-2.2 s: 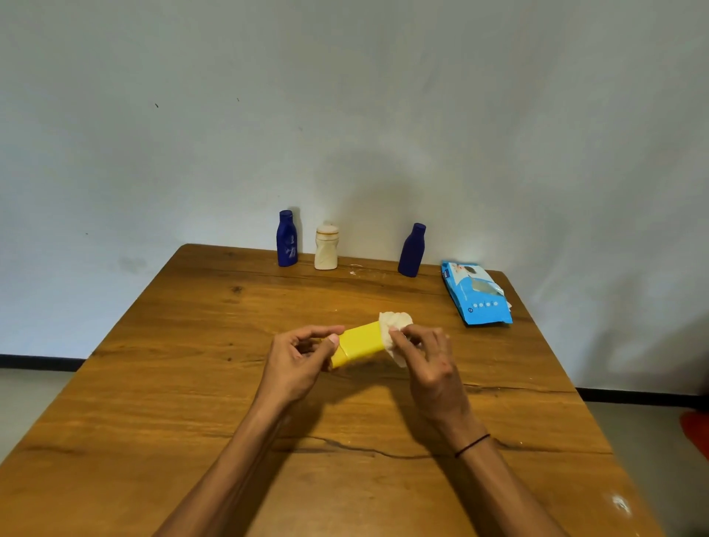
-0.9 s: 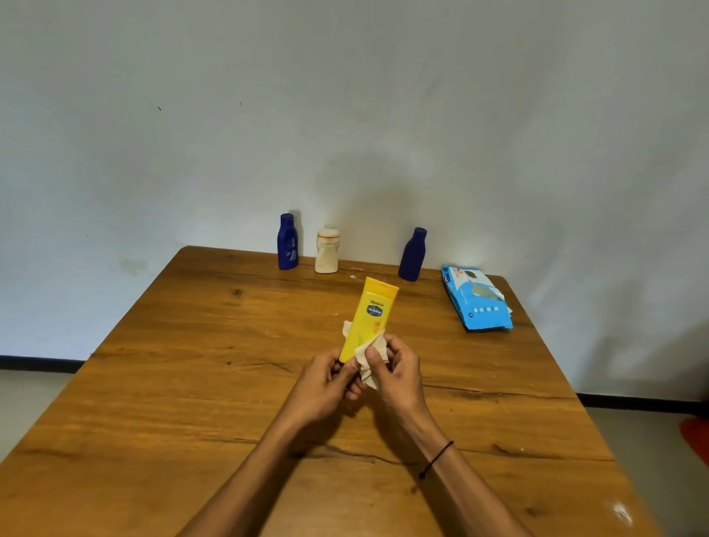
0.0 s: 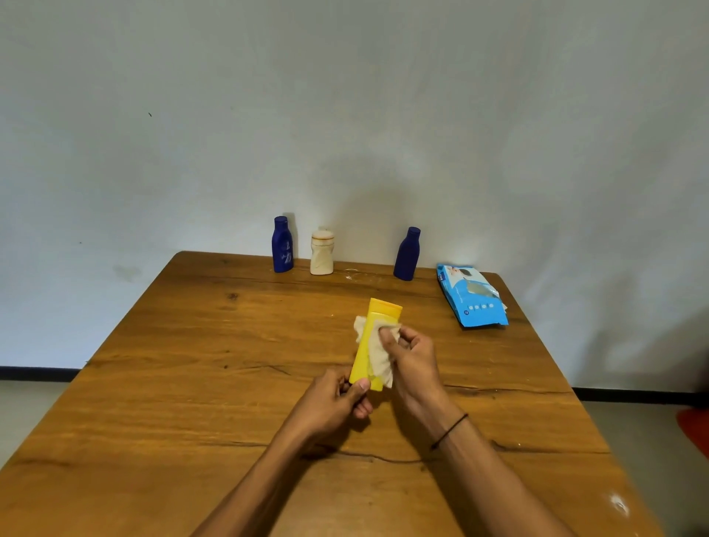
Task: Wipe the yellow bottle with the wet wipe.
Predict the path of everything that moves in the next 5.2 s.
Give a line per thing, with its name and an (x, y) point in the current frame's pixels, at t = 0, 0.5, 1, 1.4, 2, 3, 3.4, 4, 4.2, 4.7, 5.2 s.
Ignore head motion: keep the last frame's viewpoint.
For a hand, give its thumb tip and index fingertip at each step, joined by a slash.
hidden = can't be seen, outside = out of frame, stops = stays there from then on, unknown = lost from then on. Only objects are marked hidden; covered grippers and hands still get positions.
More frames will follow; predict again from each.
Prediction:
yellow lotion bottle: (374, 343) (374, 339) (366, 339) (380, 347) (376, 312) (360, 327) (351, 317) (330, 324) (335, 335) (340, 325) (343, 340)
white wet wipe: (380, 349) (376, 367) (378, 349) (395, 330) (381, 320) (372, 331) (365, 341) (362, 337) (372, 337) (366, 360) (357, 332)
left hand: (366, 378)/(369, 389) (365, 377)/(368, 389) (362, 378)/(368, 393) (358, 379)/(379, 399) (366, 352)/(370, 351) (361, 367)/(367, 366) (351, 357)/(350, 367) (313, 311)/(322, 321) (321, 317)/(329, 322) (329, 312)/(329, 322) (358, 349)/(349, 352)
right hand: (382, 334)/(379, 330) (362, 359)/(368, 350) (381, 337)/(353, 337) (392, 307)/(370, 308) (372, 315)/(371, 308) (372, 305)/(356, 324) (353, 338)/(353, 324) (359, 350)/(363, 315) (372, 329)/(356, 336) (358, 360)/(354, 348) (362, 343)/(352, 309)

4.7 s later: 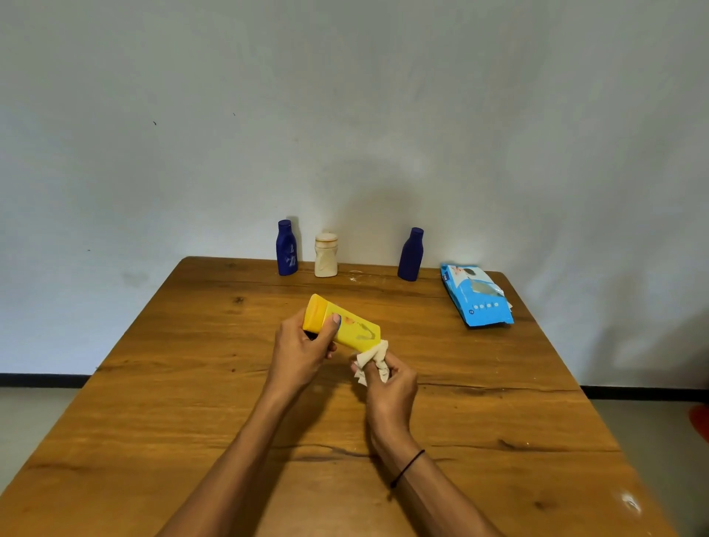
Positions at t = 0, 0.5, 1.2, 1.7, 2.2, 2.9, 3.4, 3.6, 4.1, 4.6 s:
yellow lotion bottle: (346, 327) (348, 342) (352, 344) (354, 345) (360, 349) (361, 358) (355, 363) (365, 341) (374, 341) (375, 345)
white wet wipe: (372, 361) (362, 334) (348, 357) (371, 335) (375, 351) (371, 351) (365, 349) (380, 332) (377, 335) (391, 336)
left hand: (334, 313)/(334, 324) (364, 350)/(355, 354) (354, 348)/(350, 355) (365, 335)/(358, 334) (356, 332)/(358, 321) (349, 334)/(350, 335) (347, 326)/(354, 335) (349, 330)/(355, 306) (371, 381)/(370, 388) (378, 385)/(374, 392)
right hand: (364, 361)/(360, 350) (368, 344)/(357, 311) (357, 369)/(344, 336) (367, 339)/(356, 339) (368, 325)/(355, 355) (367, 328)/(334, 356) (347, 336)/(349, 358) (367, 321)/(354, 327) (355, 325)/(368, 324) (400, 314)/(385, 330)

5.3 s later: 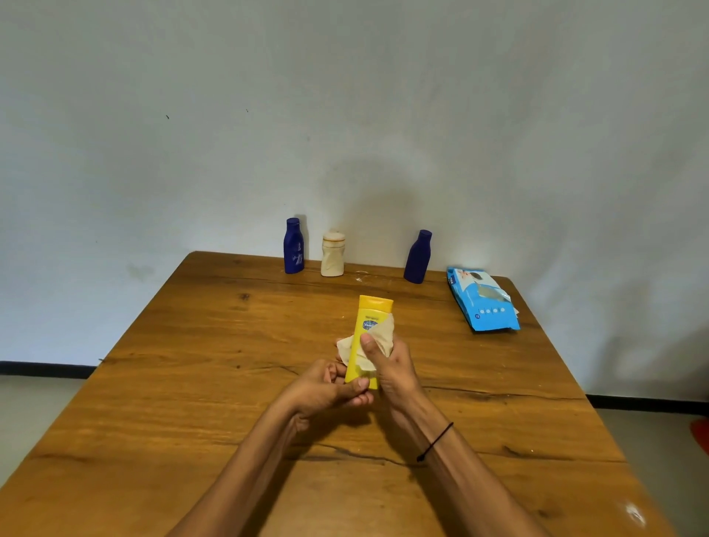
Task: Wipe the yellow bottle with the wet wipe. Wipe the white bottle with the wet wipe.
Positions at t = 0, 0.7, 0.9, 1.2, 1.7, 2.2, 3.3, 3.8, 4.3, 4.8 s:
yellow lotion bottle: (368, 341) (374, 333) (357, 344) (353, 343) (352, 336) (342, 323) (375, 255) (379, 252) stops
white wet wipe: (374, 343) (380, 335) (365, 346) (363, 350) (378, 346) (370, 345) (392, 303) (386, 299) stops
left hand: (368, 387)/(370, 387) (353, 348)/(351, 342) (357, 317)/(358, 316) (348, 315)/(352, 321) (338, 308)/(342, 315) (328, 302)/(328, 307) (380, 243)/(366, 231) (382, 241)/(374, 226) (385, 247)/(383, 228) (387, 247)/(382, 221)
right hand: (359, 336)/(358, 336) (364, 334)/(364, 334) (348, 346)/(349, 341) (348, 344)/(349, 347) (383, 329)/(367, 353) (360, 341)/(356, 346) (389, 307)/(393, 300) (388, 309)/(391, 294) stops

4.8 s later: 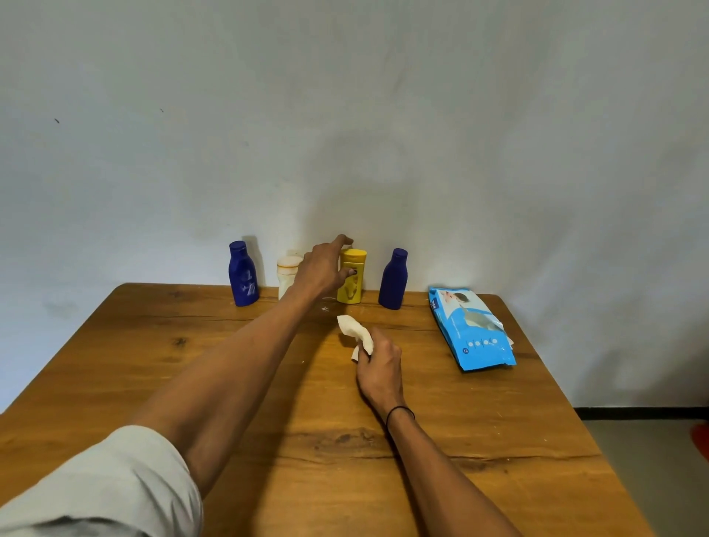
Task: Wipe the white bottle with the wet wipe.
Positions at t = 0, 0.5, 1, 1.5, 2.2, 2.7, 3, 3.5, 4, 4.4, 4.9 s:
white bottle: (288, 278) (288, 278) (289, 286) (274, 330) (286, 423) (276, 425) (297, 442) (289, 448) (300, 447) (300, 444) (299, 480)
white wet wipe: (357, 334) (357, 335) (355, 334) (358, 345) (285, 381) (279, 464) (280, 419) (311, 480) (293, 525) (291, 451) (284, 474)
left hand: (355, 270)/(349, 239) (284, 263)/(292, 240) (283, 267)/(288, 256) (247, 304)/(253, 294) (259, 380)/(265, 363) (250, 391)/(259, 377) (267, 403)/(275, 388) (264, 412)/(272, 395) (269, 417)/(275, 400) (266, 413)/(272, 401) (264, 440)/(262, 406)
right hand: (359, 345)/(364, 325) (361, 345)/(366, 325) (355, 338)/(356, 331) (361, 348)/(360, 336) (302, 376)/(293, 368) (308, 467)/(293, 455) (294, 428)/(298, 407) (301, 500)/(290, 477) outside/(287, 520) (307, 444)/(291, 438) (296, 471)/(281, 464)

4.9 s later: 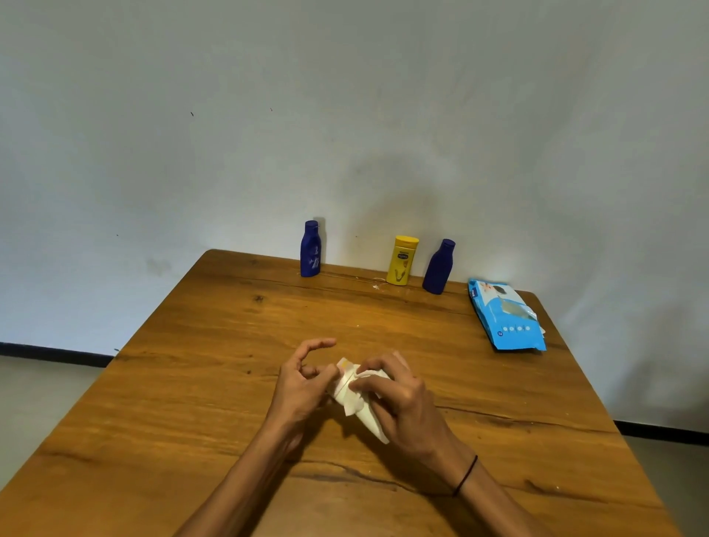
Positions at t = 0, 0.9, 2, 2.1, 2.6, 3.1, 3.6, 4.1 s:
white bottle: (363, 403) (362, 388) (372, 373) (362, 384) (365, 379) (363, 375) stops
white wet wipe: (357, 391) (381, 360) (350, 378) (384, 360) (393, 359) (368, 360) (359, 367) (364, 371)
left hand: (338, 369)/(338, 344) (347, 404)/(336, 388) (343, 401)/(332, 386) (343, 399)/(331, 388) (340, 395)/(335, 380) (341, 392)/(335, 376) (334, 390)/(328, 375) (336, 393)/(329, 375)
right hand: (365, 391)/(355, 383) (376, 392)/(372, 366) (358, 410)/(349, 388) (382, 392)/(378, 366) (390, 384)/(386, 359) (373, 393)/(366, 364) (362, 402)/(355, 376) (367, 405)/(362, 379)

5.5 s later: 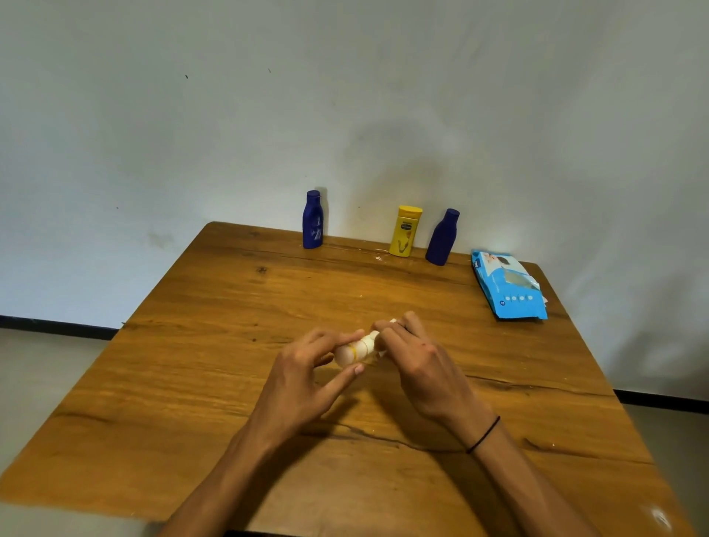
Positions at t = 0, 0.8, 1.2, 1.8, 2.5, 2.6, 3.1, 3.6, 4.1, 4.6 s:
white bottle: (371, 343) (364, 343) (369, 345) (369, 346) (363, 349) (364, 349) (364, 346) (365, 346) (362, 348) (354, 348)
white wet wipe: (383, 335) (366, 317) (383, 317) (376, 310) (367, 325) (372, 321) stops
left hand: (359, 367)/(360, 329) (346, 353)/(349, 341) (344, 354)/(346, 341) (347, 351)/(351, 339) (343, 352)/(344, 339) (344, 354)/(344, 340) (346, 354)/(345, 335) (347, 357)/(346, 337) (344, 362)/(341, 340) (333, 356)/(332, 337)
right hand: (383, 350)/(379, 344) (358, 347)/(360, 324) (380, 350)/(384, 316) (381, 331)/(388, 308) (385, 328)/(384, 314) (391, 327)/(390, 306) (385, 328)/(383, 310) (377, 335)/(379, 311) (385, 330)/(381, 313) (378, 337)/(377, 310)

